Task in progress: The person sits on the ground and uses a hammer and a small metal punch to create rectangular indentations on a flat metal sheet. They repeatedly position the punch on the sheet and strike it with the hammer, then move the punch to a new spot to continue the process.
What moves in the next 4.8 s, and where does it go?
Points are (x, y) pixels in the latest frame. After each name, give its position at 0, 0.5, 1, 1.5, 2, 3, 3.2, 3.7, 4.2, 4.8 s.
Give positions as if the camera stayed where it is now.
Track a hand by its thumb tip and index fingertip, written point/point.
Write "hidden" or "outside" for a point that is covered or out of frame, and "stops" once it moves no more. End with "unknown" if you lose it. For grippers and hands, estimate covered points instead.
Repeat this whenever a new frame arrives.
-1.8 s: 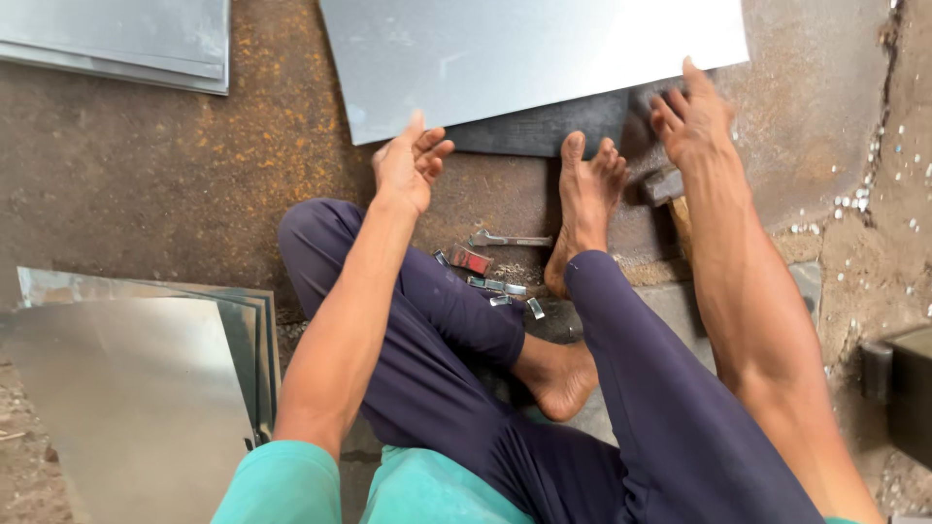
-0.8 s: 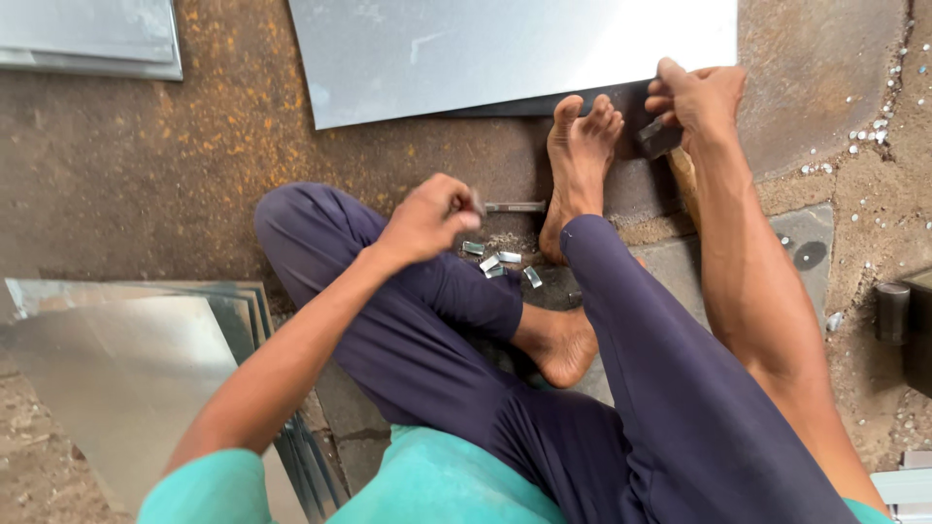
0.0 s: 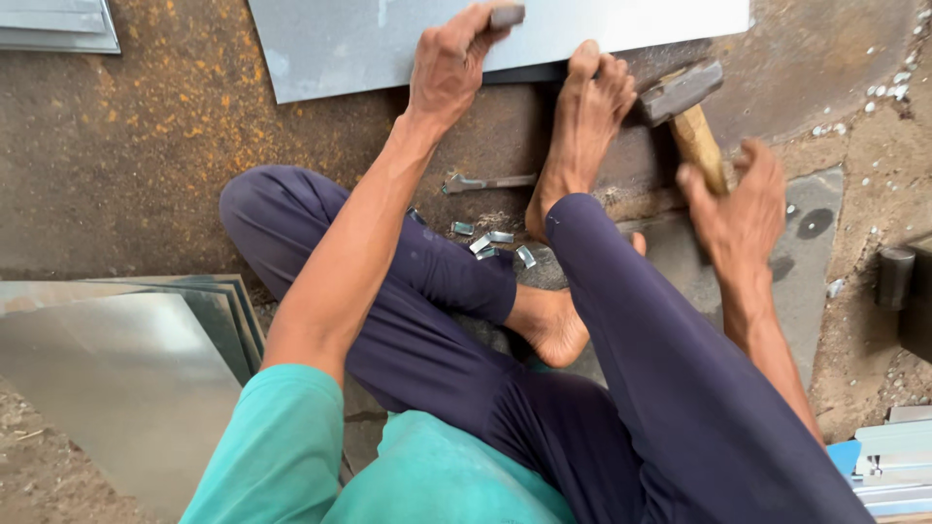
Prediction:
wooden-handled hammer: (695, 134) (706, 139) (660, 127) (698, 114) (632, 83) (877, 22) (662, 86) (861, 103) (633, 87) (600, 76)
red rectangular metal punch: (504, 17) (508, 29) (513, 40) (517, 51) (513, 30) (542, 47) (518, 61) (524, 54) (490, 110) (486, 174)
right hand: (691, 168)/(740, 149) (692, 207)/(711, 207) (638, 192)/(642, 185) (599, 161)/(605, 171) (619, 170)/(626, 198) (557, 95)/(579, 120) (642, 137)/(641, 172) (620, 101)/(614, 135) (620, 158)/(627, 182) (606, 138)/(622, 175)

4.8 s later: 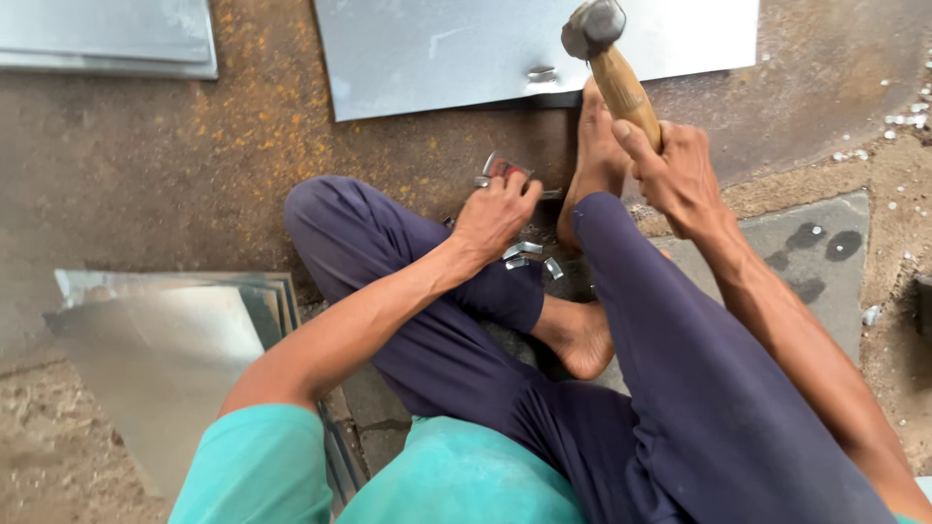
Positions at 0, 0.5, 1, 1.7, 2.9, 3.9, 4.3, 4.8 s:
wooden-handled hammer: (617, 80) (610, 82) (665, 120) (776, 169) (769, 162) (723, 150) (737, 154) (737, 154)
thin steel chisel: (545, 194) (513, 214) (551, 44) (554, 50) (556, 40) (544, 156) stops
left hand: (511, 209)/(524, 188) (505, 210)/(507, 199) (547, 56)/(550, 41) (554, 51)/(555, 37) (552, 32)/(566, 23) (520, 55)/(517, 46) (559, 48)/(524, 50) (524, 44)/(518, 43)
right hand: (621, 127)/(638, 166) (623, 125)/(640, 154) (684, 150)/(678, 192) (690, 176)/(704, 183) (628, 137)/(643, 149) (743, 181)/(770, 170) (736, 173)/(758, 162) (702, 133)/(713, 123)

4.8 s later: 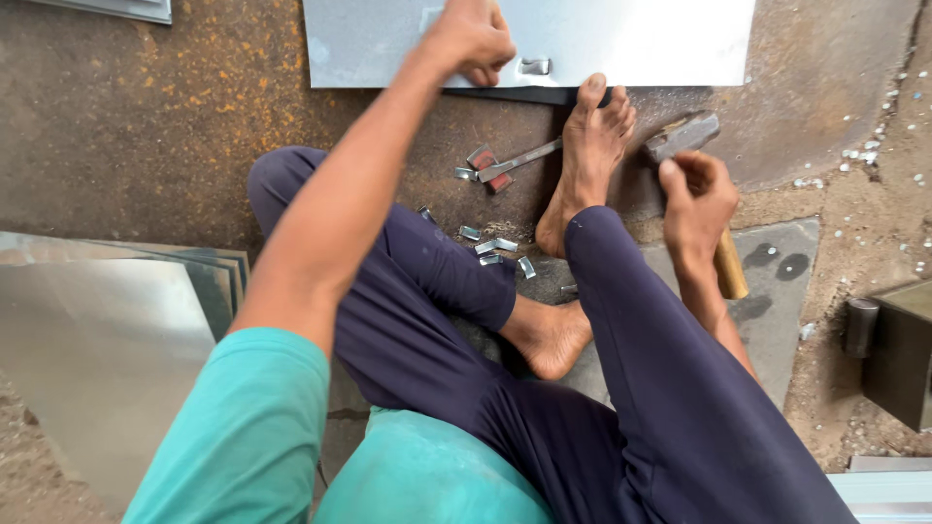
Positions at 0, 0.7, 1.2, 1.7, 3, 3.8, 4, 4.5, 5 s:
flat galvanized metal sheet: (532, 38) (532, 38) (527, 28) (477, 48) (74, 415) stops
flat galvanized metal sheet: (109, 4) (109, 4) (109, 4) hidden (74, 55) outside outside (486, 16) outside
left hand: (506, 51)/(501, 49) (527, 58)/(525, 45) (527, 90)/(523, 67) (388, 58)/(401, 52) (198, 16)/outside outside (320, 40)/(329, 41) (372, 63)/(375, 82) (362, 39)/(375, 46)
right hand: (669, 165)/(680, 156) (654, 111)/(654, 105) (689, 69)/(684, 75) (646, 92)/(640, 99) (494, 175)/(488, 184) (472, 148)/(464, 157) (535, 111)/(501, 101) (669, 74)/(671, 87) (662, 68)/(659, 91)

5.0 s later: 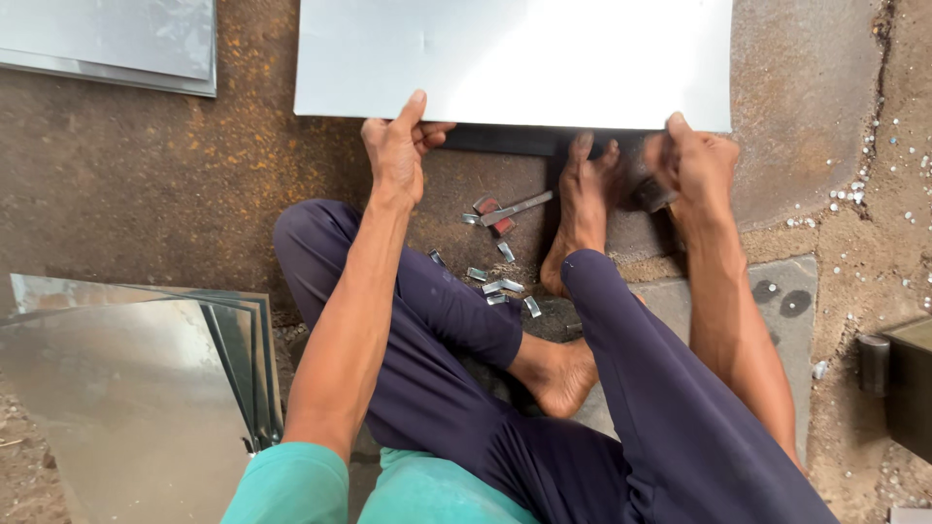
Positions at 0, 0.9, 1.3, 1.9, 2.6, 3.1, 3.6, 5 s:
wooden-handled hammer: (663, 201) (663, 201) (663, 201) (663, 201) (663, 201) (695, 222) (682, 215) (679, 226)
red rectangular metal punch: (494, 217) (494, 217) (494, 217) (494, 217) (494, 217) (501, 238) (496, 243) hidden
thin steel chisel: (517, 208) (517, 208) (517, 208) (517, 208) (503, 203) (524, 251) stops
flat galvanized metal sheet: (513, 61) (541, 53) (536, 69) (537, 94) (540, 103) (540, 103) (533, 103) (533, 106)
left hand: (420, 94)/(428, 100) (484, 173)/(497, 90) (460, 166)/(452, 137) (442, 135)/(458, 151) (486, 223)/(495, 207) (484, 226)/(508, 207) (514, 259)/(495, 218) (524, 112)/(519, 111)
right hand: (670, 121)/(668, 139) (583, 108)/(589, 119) (655, 138)/(653, 139) (655, 129)/(652, 125) (657, 162)/(657, 159) (689, 243)/(729, 226) (693, 101)/(729, 82) (683, 274)/(708, 267)

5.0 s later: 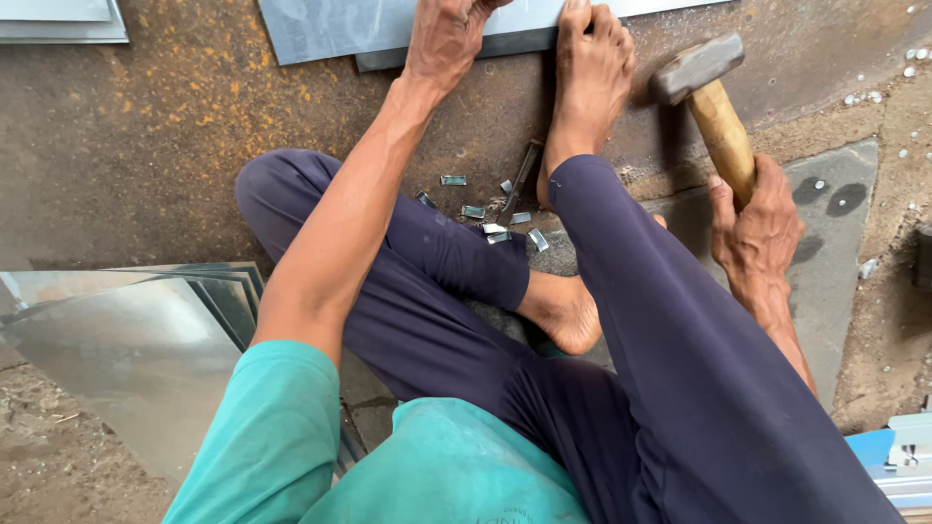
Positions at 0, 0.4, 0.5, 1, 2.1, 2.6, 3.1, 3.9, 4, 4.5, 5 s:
wooden-handled hammer: (717, 116) (715, 116) (704, 119) (664, 74) (653, 60) (637, 38) (579, 53) (677, 58) (680, 63) (655, 75) (675, 75)
red rectangular metal punch: hidden hidden hidden hidden outside outside (491, 68) (438, 150) stops
thin steel chisel: (521, 175) (521, 175) (521, 175) (521, 175) (521, 175) (521, 175) (521, 175) outside outside outside outside
right hand: (719, 180)/(752, 166) (703, 158)/(696, 176) (698, 160)/(685, 181) (664, 114)/(649, 130) (668, 126)/(652, 164) (632, 107)/(640, 142) (600, 102)/(626, 132) (680, 104)/(669, 153) (683, 110)/(672, 159) (655, 134)/(660, 151) (679, 125)/(671, 163)

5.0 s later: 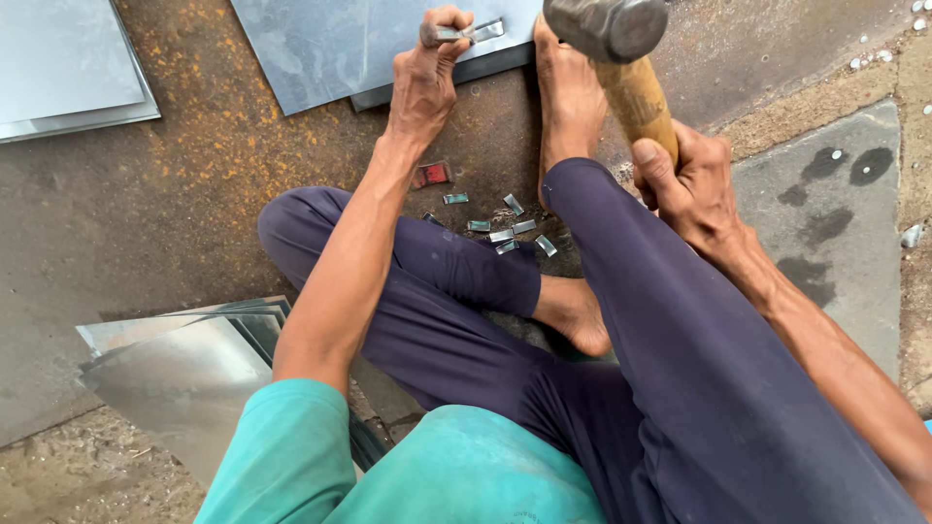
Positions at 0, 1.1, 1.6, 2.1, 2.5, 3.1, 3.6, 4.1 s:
wooden-handled hammer: (632, 87) (706, 110) (716, 112) (691, 118) stops
thin steel chisel: (449, 35) (507, 120) stops
flat galvanized metal sheet: (408, 35) (408, 35) (408, 35) (408, 35) (408, 35) (408, 35) (377, 23) hidden
left hand: (464, 38)/(462, 18) (480, 40)/(450, 30) (495, 34)/(452, 26) (471, 40)/(452, 26) (470, 43)/(445, 32) (499, 121)/(505, 107) (293, 62)/(301, 38) unknown
right hand: (638, 137)/(646, 171) (702, 165)/(737, 183) (714, 182)/(753, 174) (721, 187)/(754, 167) (721, 181)/(752, 157) (673, 35)/(687, 19) outside (376, 236)/(383, 229)

